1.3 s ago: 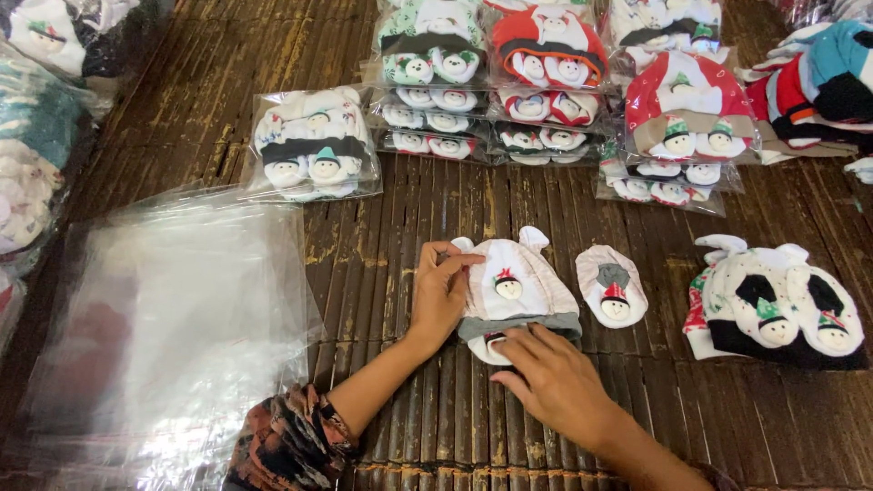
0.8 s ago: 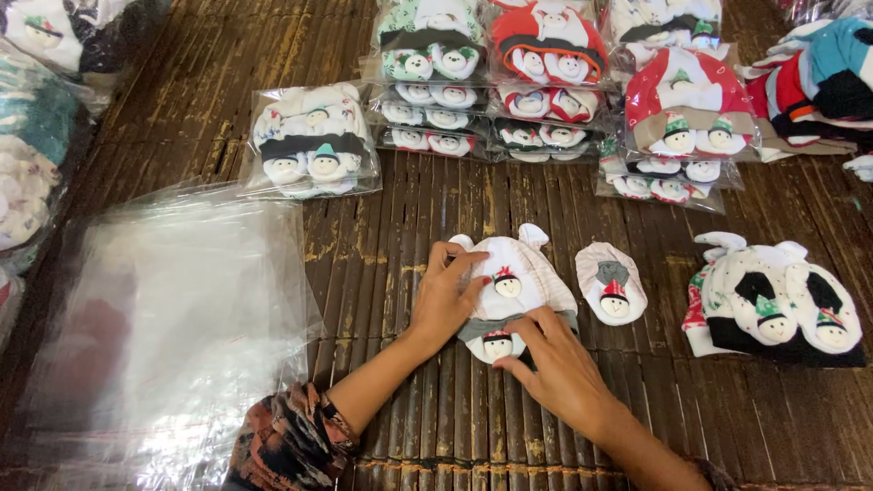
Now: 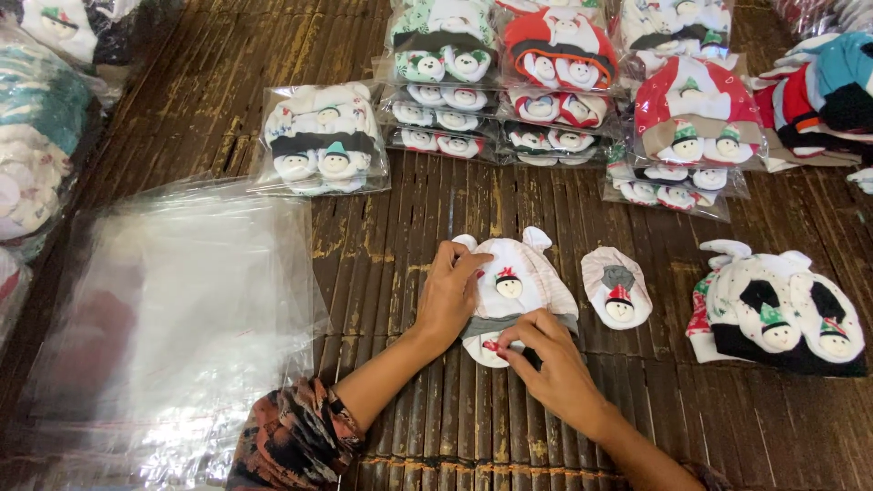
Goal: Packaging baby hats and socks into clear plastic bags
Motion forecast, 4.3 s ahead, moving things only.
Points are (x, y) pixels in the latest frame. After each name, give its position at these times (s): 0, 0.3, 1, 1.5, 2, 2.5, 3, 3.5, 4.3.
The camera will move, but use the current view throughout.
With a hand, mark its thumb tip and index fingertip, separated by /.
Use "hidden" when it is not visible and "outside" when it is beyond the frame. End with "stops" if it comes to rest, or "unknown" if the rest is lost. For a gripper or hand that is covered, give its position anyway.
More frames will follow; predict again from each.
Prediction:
white baby sock with red-hatted snowman: (615, 288) (615, 288) (612, 285) (616, 299) (539, 331) (538, 339) (546, 342) stops
left hand: (469, 280)/(488, 260) (470, 279)/(486, 265) (534, 338)/(534, 322) (521, 307)/(517, 309) (525, 300)/(527, 300) (525, 321)/(533, 313) (525, 326)/(540, 315) (529, 323)/(530, 319) (491, 302)/(496, 300)
right hand: (504, 356)/(502, 347) (504, 338)/(509, 325) (613, 334)/(604, 288) (624, 318)/(625, 284) (536, 351)/(521, 331) (517, 362)/(527, 328) (553, 364)/(557, 339) (551, 341)/(555, 328) (553, 329)/(548, 321)

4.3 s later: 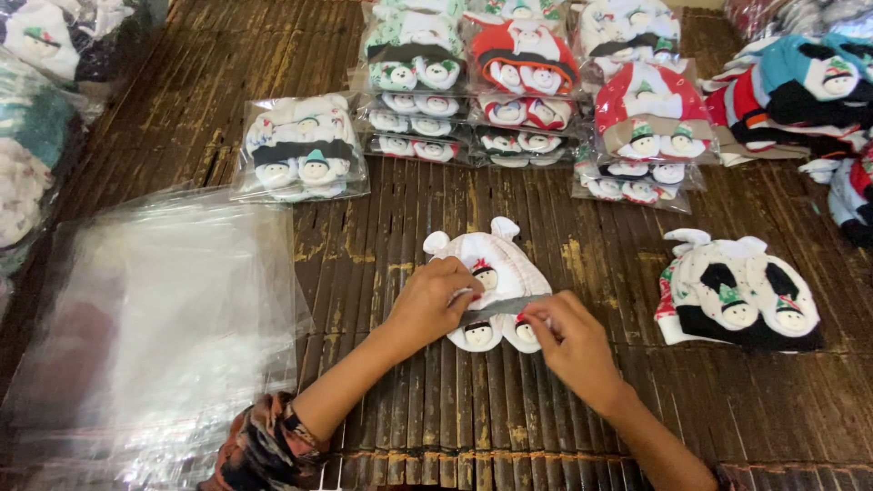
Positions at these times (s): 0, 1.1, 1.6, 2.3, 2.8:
left hand: (470, 297)/(475, 295) (448, 331)/(450, 331) (457, 327)/(453, 320) (450, 320)/(456, 310) (231, 371)/(220, 350)
right hand: (531, 321)/(525, 313) (496, 308)/(498, 304) (519, 302)/(499, 291) (530, 313)/(526, 308) (535, 300)/(527, 298)

